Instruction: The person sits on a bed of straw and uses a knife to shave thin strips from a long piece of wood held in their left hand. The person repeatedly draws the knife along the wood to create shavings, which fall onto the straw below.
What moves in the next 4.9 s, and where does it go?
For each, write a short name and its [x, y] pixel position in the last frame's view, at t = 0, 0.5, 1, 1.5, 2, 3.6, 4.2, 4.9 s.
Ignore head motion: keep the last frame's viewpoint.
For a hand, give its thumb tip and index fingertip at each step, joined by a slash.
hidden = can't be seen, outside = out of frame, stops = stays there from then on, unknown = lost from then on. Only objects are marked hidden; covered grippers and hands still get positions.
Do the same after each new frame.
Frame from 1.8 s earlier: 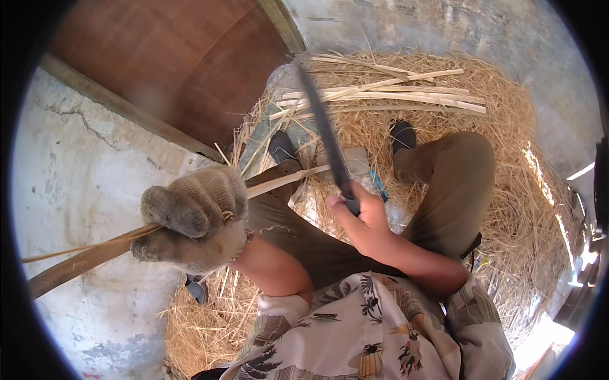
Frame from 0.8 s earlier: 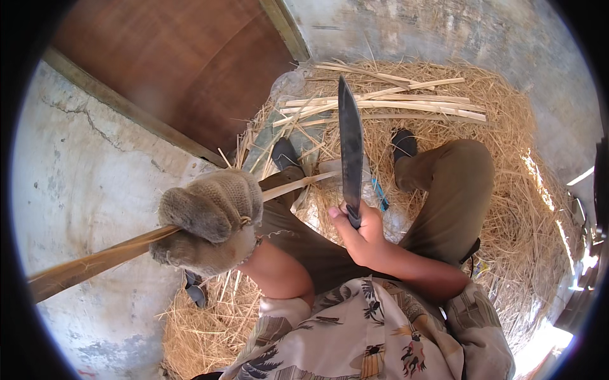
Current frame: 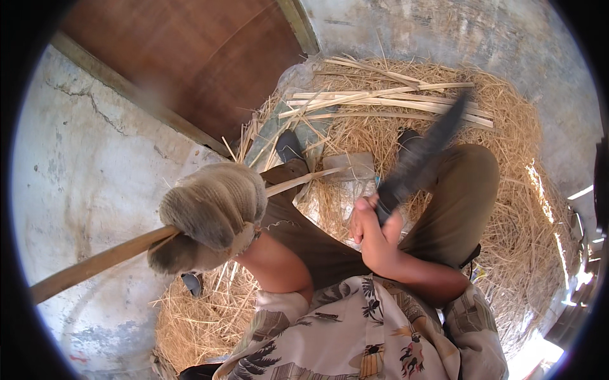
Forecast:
large black knife: [419, 161] [424, 167] [377, 170] [326, 188] [317, 173] [326, 188] [310, 171] [320, 189]
long thin wooden strip: [269, 191] [262, 201] [269, 198] [280, 199] [284, 198] [279, 198] [287, 195] [258, 191]
left hand: [156, 267]/[219, 240] [153, 284]/[211, 261] [160, 293]/[217, 262] [164, 292]/[226, 265] [165, 296]/[237, 258] [156, 280]/[220, 250] [175, 277]/[232, 248] [137, 256]/[206, 233]
right hand: [356, 205]/[357, 214] [348, 207]/[353, 219] [342, 216]/[346, 229] [326, 219]/[336, 229] [325, 215]/[335, 222] [327, 214]/[337, 220] [330, 212]/[338, 217] [322, 212]/[328, 225]

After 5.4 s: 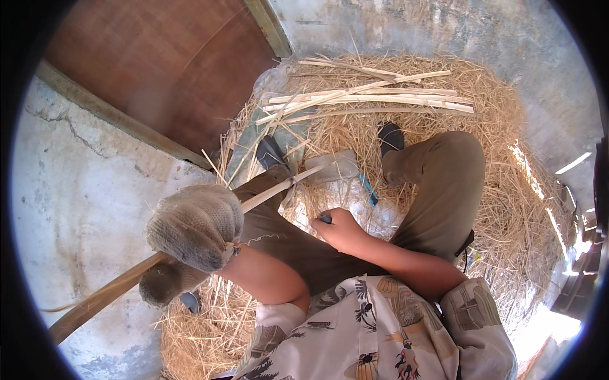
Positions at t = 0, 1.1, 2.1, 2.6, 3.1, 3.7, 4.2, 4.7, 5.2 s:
large black knife: [304, 195] [309, 163] [323, 157] [303, 180] [297, 186] [296, 187] [321, 185] [278, 185] [307, 171]
long thin wooden strip: [246, 206] [237, 221] [259, 213] [254, 214] [267, 210] [248, 210] [252, 209] [239, 224] [242, 221]
left hand: [149, 283]/[202, 252] [153, 311]/[201, 277] [169, 316]/[218, 274] [160, 310]/[213, 272] [181, 318]/[227, 268] [154, 305]/[210, 272] [152, 292]/[202, 264] [161, 319]/[192, 285] [164, 319]/[192, 285]
right hand: [308, 221]/[321, 231] [311, 214]/[322, 223] [312, 215]/[333, 230] [308, 222]/[321, 234] [304, 223]/[315, 232] [304, 219]/[310, 225] [316, 210]/[319, 222] [291, 220]/[303, 233] [295, 214]/[300, 225]

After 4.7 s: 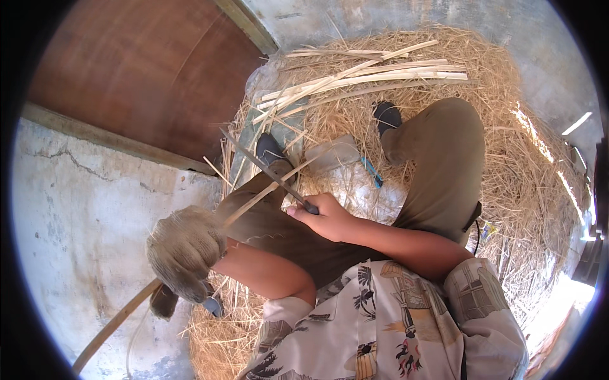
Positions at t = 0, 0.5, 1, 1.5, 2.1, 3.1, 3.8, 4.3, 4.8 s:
large black knife: [275, 177] [301, 159] [286, 184] [289, 181] [293, 172] [303, 176] [298, 175] [294, 179] [292, 178]
left hand: [164, 318]/[191, 284] [166, 318]/[191, 284] [157, 307]/[193, 274] [162, 304]/[196, 267] [162, 302]/[199, 265] [168, 310]/[208, 269] [165, 308]/[199, 268] [169, 315]/[206, 272] [167, 312]/[207, 274]
right hand: [291, 211]/[307, 222] [294, 204]/[301, 214] [292, 213]/[303, 221] [297, 213]/[308, 225] [295, 206]/[304, 216] [302, 211]/[312, 221] [299, 205]/[310, 223] [305, 212]/[315, 227] [301, 212]/[316, 226]

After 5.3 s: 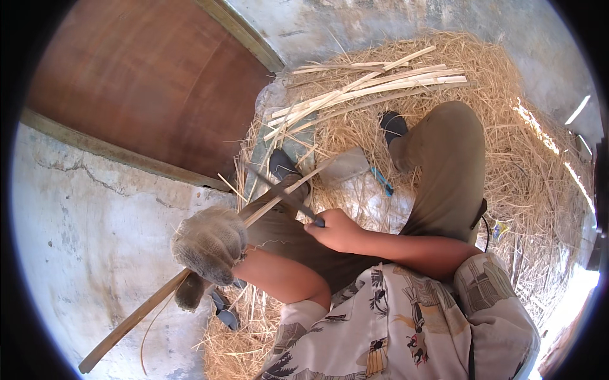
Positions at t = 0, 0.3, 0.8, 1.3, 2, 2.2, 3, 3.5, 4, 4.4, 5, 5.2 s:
large black knife: [287, 197] [323, 183] [307, 195] [315, 197] [294, 195] [292, 190] [294, 185] [307, 196] [306, 188] [314, 156] [314, 203] [318, 188]
long thin wooden strip: [249, 221] [249, 221] [242, 216] [235, 213] [230, 215] [230, 214] [230, 215] [232, 213] [243, 222] [240, 232] stops
left hand: [184, 307]/[216, 271] [181, 311]/[210, 271] [158, 285]/[194, 255] [150, 271]/[188, 241] [144, 273]/[174, 229] [146, 274]/[172, 226] [145, 273]/[178, 232] [147, 271]/[177, 227] [172, 301]/[201, 273] [182, 318]/[203, 283] stops
right hand: [304, 226]/[324, 235] [323, 206]/[333, 222] [314, 219]/[326, 234] [310, 221]/[325, 235] [314, 227]/[325, 234] [309, 224]/[323, 234] [306, 222]/[318, 233] [309, 220]/[321, 232] [312, 213]/[325, 227] [314, 204]/[329, 223] [309, 218]/[332, 240] [310, 204]/[329, 233]

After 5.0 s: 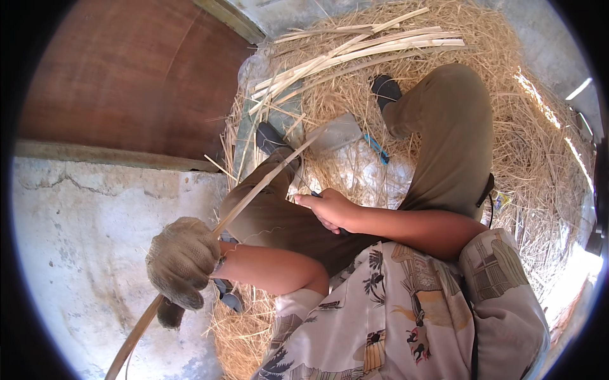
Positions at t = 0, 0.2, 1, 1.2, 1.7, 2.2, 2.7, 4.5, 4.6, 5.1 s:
large black knife: [303, 180] [305, 166] [308, 150] [309, 171] [299, 180] [317, 181] [289, 172] [275, 156] [275, 149] [279, 168]
long thin wooden strip: [219, 229] [220, 230] [224, 225] [226, 224] [222, 224] [224, 222] [218, 225] [222, 220] [223, 216] [220, 212]
left hand: [174, 332]/[187, 288] [177, 331]/[187, 285] [185, 334]/[203, 299] [183, 337]/[196, 296] [181, 335]/[196, 293] [179, 332]/[196, 291] [172, 328]/[191, 286] [175, 324]/[199, 295] [171, 320]/[196, 289] [165, 314]/[192, 283]
right hand: [299, 197]/[326, 220] [298, 184]/[322, 213] [310, 194]/[319, 207] [304, 205]/[313, 214] [303, 210]/[318, 220] [313, 208]/[321, 212] [302, 217]/[320, 226] [301, 188]/[315, 187] stops

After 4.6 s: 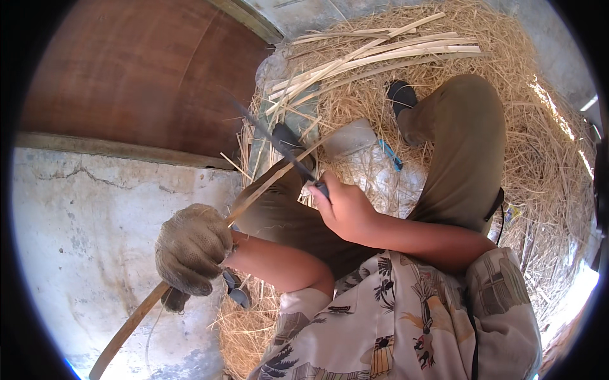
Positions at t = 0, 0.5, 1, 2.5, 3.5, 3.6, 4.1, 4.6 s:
large black knife: [287, 154] [291, 172] [301, 163] [277, 178] [305, 135] [302, 134] [311, 130] [320, 124]
long thin wooden strip: [232, 218] [230, 214] [223, 213] [219, 230] [225, 274] [221, 271] [220, 252] [191, 227]
left hand: [177, 311]/[203, 284] [172, 305]/[200, 278] [163, 295]/[191, 270] [160, 313]/[186, 291] outside outside outside/[168, 379] [99, 364]/[120, 354]
right hand: [310, 194]/[324, 193] [313, 194]/[326, 190] [315, 185]/[329, 181] [314, 198]/[325, 190] [327, 163]/[338, 161] [327, 161]/[337, 158] [333, 157]/[342, 157] [342, 152]/[350, 151]

